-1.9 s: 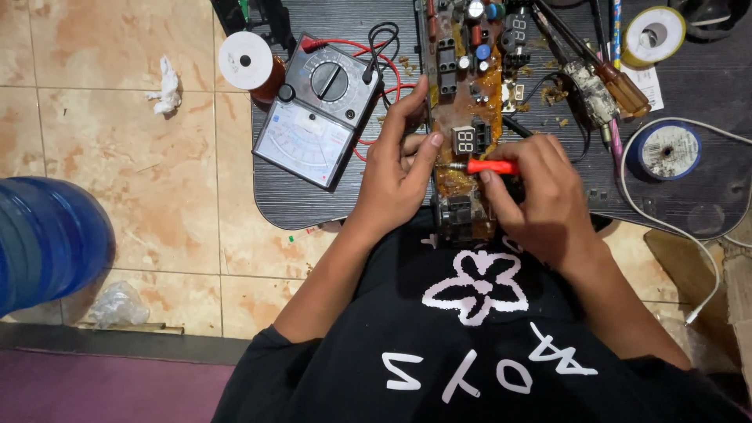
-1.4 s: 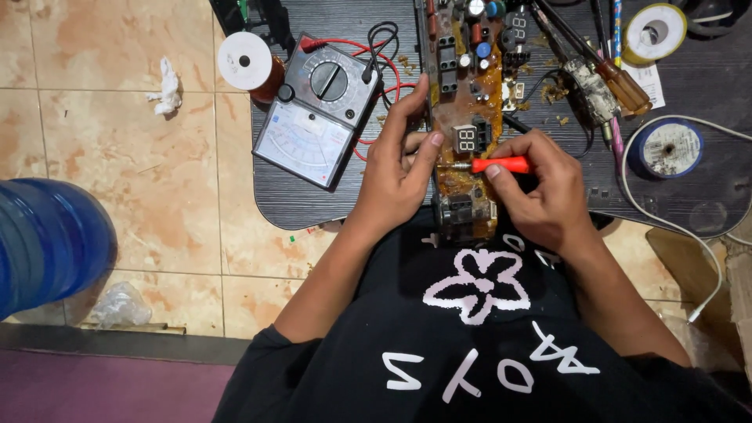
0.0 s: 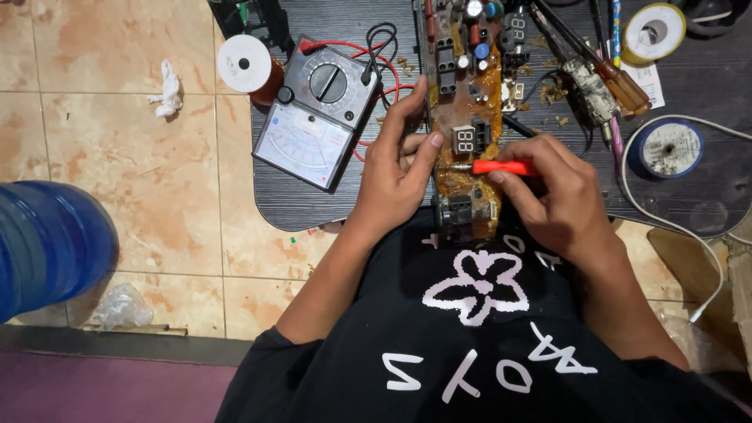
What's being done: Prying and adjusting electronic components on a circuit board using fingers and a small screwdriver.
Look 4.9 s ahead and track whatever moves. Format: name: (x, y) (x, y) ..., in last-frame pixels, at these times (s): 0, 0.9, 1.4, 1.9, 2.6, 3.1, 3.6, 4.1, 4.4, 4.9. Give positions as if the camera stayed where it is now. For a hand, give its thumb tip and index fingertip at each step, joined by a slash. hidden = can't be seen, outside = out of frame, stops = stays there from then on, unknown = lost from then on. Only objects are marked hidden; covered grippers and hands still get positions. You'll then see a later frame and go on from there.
right hand: (497, 173)/(503, 157) (488, 173)/(499, 155) (488, 171)/(497, 153) (481, 170)/(505, 167) (490, 173)/(507, 170) (493, 177)/(501, 158) (492, 186)/(506, 168) (491, 177)/(500, 155) (489, 168)/(508, 157) (476, 155)/(509, 169)

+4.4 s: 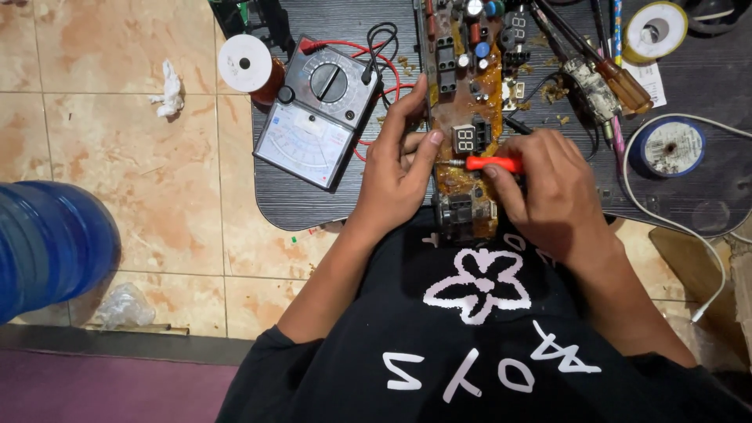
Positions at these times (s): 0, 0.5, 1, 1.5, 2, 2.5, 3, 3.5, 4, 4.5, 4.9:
small red-handled screwdriver: (486, 162) (499, 162) (502, 166) (503, 169) (523, 161) (554, 155) (550, 165) (551, 178) (556, 164) (550, 169) (546, 187)
left hand: (438, 138)/(422, 81) (436, 137)/(423, 81) (437, 137)/(425, 82) (436, 137)/(426, 83) (436, 137)/(424, 89) (469, 164)/(454, 126) (508, 163)/(510, 154) (507, 152)/(494, 163) (492, 147)/(503, 117) (507, 170)/(511, 160) (523, 188)/(514, 175)
right hand: (489, 168)/(508, 157) (476, 155)/(509, 169) (488, 153)/(512, 169) (490, 156)/(516, 171) (520, 148)/(530, 158) (568, 137)/(562, 156) (556, 150)/(560, 164) (560, 169)/(565, 176) (564, 152)/(573, 166) (537, 175)/(557, 127) (529, 197)/(528, 167)

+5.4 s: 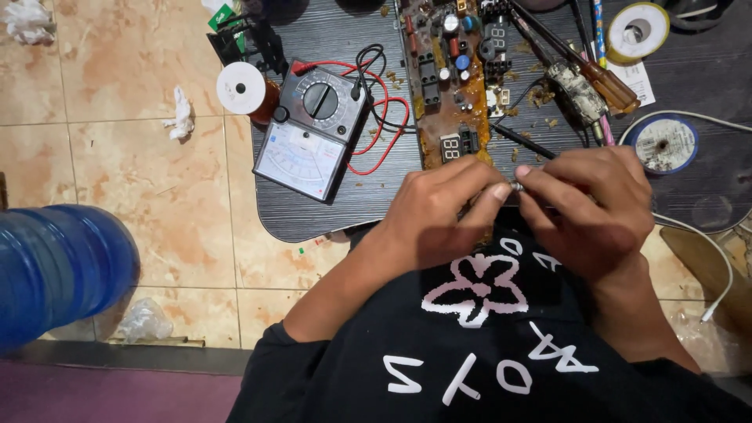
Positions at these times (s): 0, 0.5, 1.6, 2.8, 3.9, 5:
small red-handled screwdriver: (522, 187) (527, 182) hidden (564, 182) (532, 189) (556, 177)
left hand: (501, 188)/(499, 188) (493, 179)/(479, 205) (482, 172)/(480, 205) (479, 166)/(492, 155) (499, 178)/(500, 172) (480, 169)/(499, 160)
right hand: (514, 180)/(519, 171) (503, 188)/(519, 148) (502, 182)/(498, 154) (529, 164)/(534, 155) (497, 188)/(529, 171) (537, 170)/(550, 142)

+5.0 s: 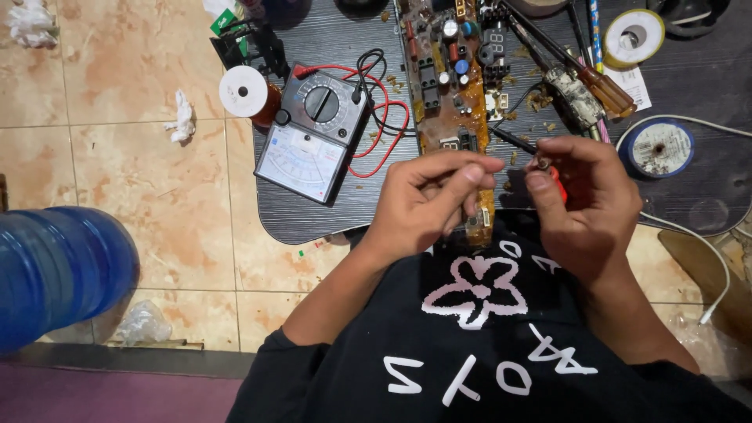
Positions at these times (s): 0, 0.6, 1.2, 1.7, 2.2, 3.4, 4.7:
small red-handled screwdriver: (555, 180) (588, 178) (622, 176) (578, 166) (564, 170) (552, 192) (582, 173)
left hand: (479, 171)/(498, 163) (505, 224)/(516, 168) (445, 178)/(461, 162) (400, 144)/(415, 142) (401, 146)/(412, 139) (405, 147)/(416, 139) (412, 147)/(417, 141)
right hand: (535, 172)/(548, 145) (501, 185)/(520, 167) (600, 135)/(590, 143) (548, 134)/(547, 123) (537, 137)/(531, 138) (515, 188)/(518, 177) (555, 144)/(549, 138)

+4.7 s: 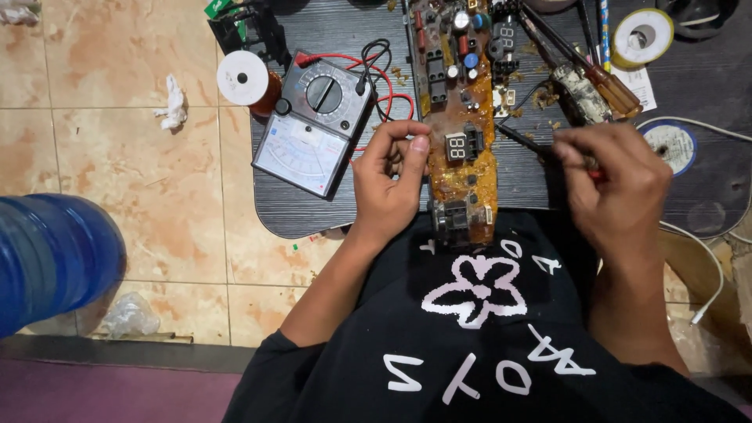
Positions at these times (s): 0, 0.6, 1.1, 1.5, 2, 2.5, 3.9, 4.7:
small red-handled screwdriver: (592, 173) (588, 141) (584, 115) (591, 122) (600, 132) hidden (612, 136) (613, 136)
right hand: (566, 143)/(560, 136) (536, 141)/(535, 128) (544, 101)/(565, 102) (543, 121)/(548, 88) (571, 103)/(575, 89) (575, 101)/(580, 66) (594, 106)/(585, 89) (571, 112)/(623, 108)

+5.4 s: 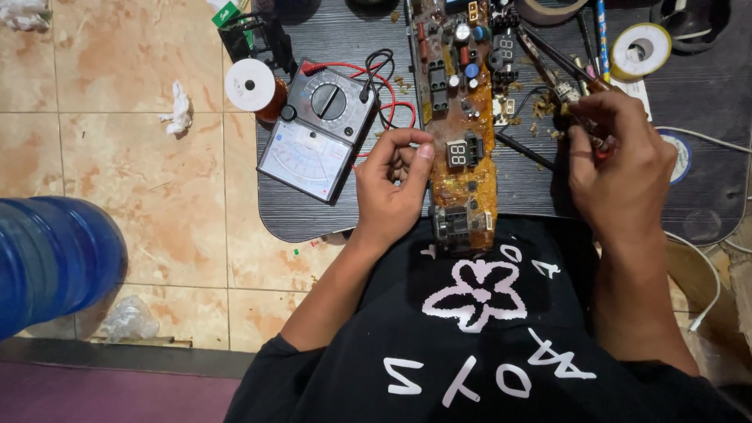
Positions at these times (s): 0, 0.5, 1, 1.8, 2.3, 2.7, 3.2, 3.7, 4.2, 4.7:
small red-handled screwdriver: (600, 149) (622, 143) (543, 180) (536, 186) (534, 197) (554, 199) (546, 195) (526, 201) (515, 212) (510, 219)
long amber circuit board with digit display: (459, 128) (459, 128) (458, 129) (455, 131) (457, 133) (454, 126) (450, 71) (449, 71) (446, 83) (444, 83)
left hand: (428, 150)/(430, 146) (426, 151)/(429, 147) (434, 147)/(412, 107) (428, 145)/(405, 101) (433, 144)/(407, 98) (425, 130)/(388, 82) (413, 82)/(388, 34) (419, 83)/(386, 36) (459, 155)/(402, 96) (462, 154)/(407, 91)
right hand: (581, 130)/(585, 105) (579, 132)/(633, 95) (535, 192)/(543, 165) (540, 192)/(543, 169) (533, 217)/(531, 187) (554, 208)/(556, 182) (553, 199)/(551, 184) (526, 207)/(526, 187) (515, 222)/(511, 192) (507, 228)/(509, 190)

